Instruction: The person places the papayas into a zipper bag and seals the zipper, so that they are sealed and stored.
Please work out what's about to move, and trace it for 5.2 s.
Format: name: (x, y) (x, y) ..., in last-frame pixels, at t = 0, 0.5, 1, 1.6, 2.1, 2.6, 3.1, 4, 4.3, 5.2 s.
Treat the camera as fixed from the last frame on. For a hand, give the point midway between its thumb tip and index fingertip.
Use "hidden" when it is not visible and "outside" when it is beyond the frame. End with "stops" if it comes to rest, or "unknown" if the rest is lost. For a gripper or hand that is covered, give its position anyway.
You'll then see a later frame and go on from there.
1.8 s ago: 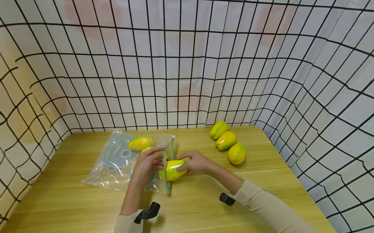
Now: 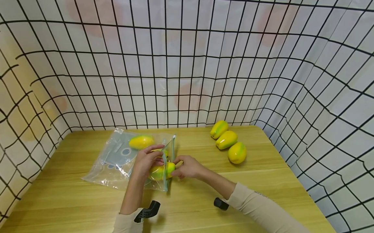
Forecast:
yellow-green papaya: (162, 172) (159, 172) (155, 171) (152, 170) stops
right hand: (174, 170) (174, 169) (172, 169) (170, 170) (172, 167) (185, 159) (198, 153) (225, 146) (232, 142) (237, 147)

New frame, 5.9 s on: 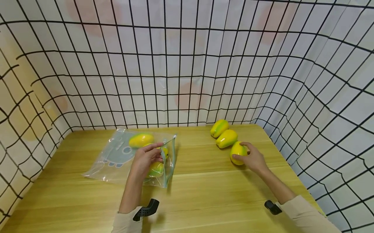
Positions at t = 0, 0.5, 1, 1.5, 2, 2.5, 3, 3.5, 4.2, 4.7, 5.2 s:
yellow-green papaya: (238, 153) (239, 153) (238, 153) (239, 153) (241, 150) (229, 147) (212, 151) (198, 157) (184, 164) (180, 170) (179, 170)
right hand: (239, 149) (239, 149) (240, 151) (242, 150) (244, 146) (232, 143) (215, 147) (201, 153) (189, 160) (186, 165) (184, 167)

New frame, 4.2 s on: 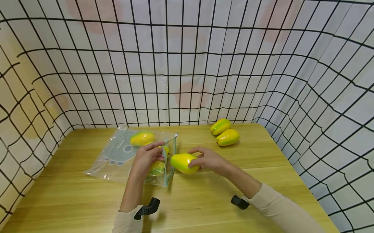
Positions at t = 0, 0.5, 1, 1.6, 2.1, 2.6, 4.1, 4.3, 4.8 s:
yellow-green papaya: (185, 163) (182, 169) (181, 170) (173, 169) (168, 170) (164, 170) (153, 171) stops
right hand: (191, 159) (188, 164) (185, 166) (179, 164) (177, 167) (173, 168) (167, 171) (168, 170) (177, 163)

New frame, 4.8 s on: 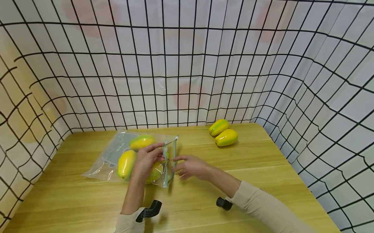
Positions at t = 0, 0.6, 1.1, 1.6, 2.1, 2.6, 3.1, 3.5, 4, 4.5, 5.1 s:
yellow-green papaya: (226, 138) (226, 138) (226, 138) (226, 138) (226, 137) (226, 138) (224, 140) (218, 142) (216, 143) (215, 143) (212, 144)
right hand: (176, 164) (197, 151) (216, 140) (231, 134) (233, 135) (230, 137) (229, 139) (226, 141) (223, 143) (222, 143) (218, 144)

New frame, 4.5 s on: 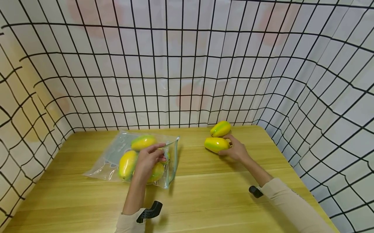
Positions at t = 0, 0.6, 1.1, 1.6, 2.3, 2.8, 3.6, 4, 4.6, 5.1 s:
yellow-green papaya: (217, 145) (214, 146) (207, 149) (199, 153) (186, 157) (181, 162) (176, 161) (174, 160) (170, 160) (169, 159)
right hand: (223, 145) (220, 146) (213, 148) (205, 153) (193, 156) (188, 161) (183, 160) (181, 159) (179, 159) (176, 160)

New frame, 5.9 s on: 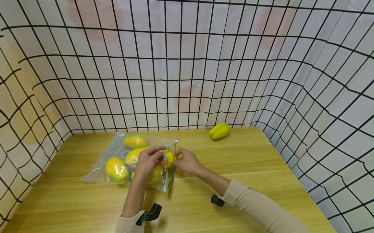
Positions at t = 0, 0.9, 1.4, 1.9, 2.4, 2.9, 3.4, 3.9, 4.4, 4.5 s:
right hand: (176, 159) (174, 159) (181, 154) (192, 141) (202, 133) (213, 126) (219, 127) (222, 127) stops

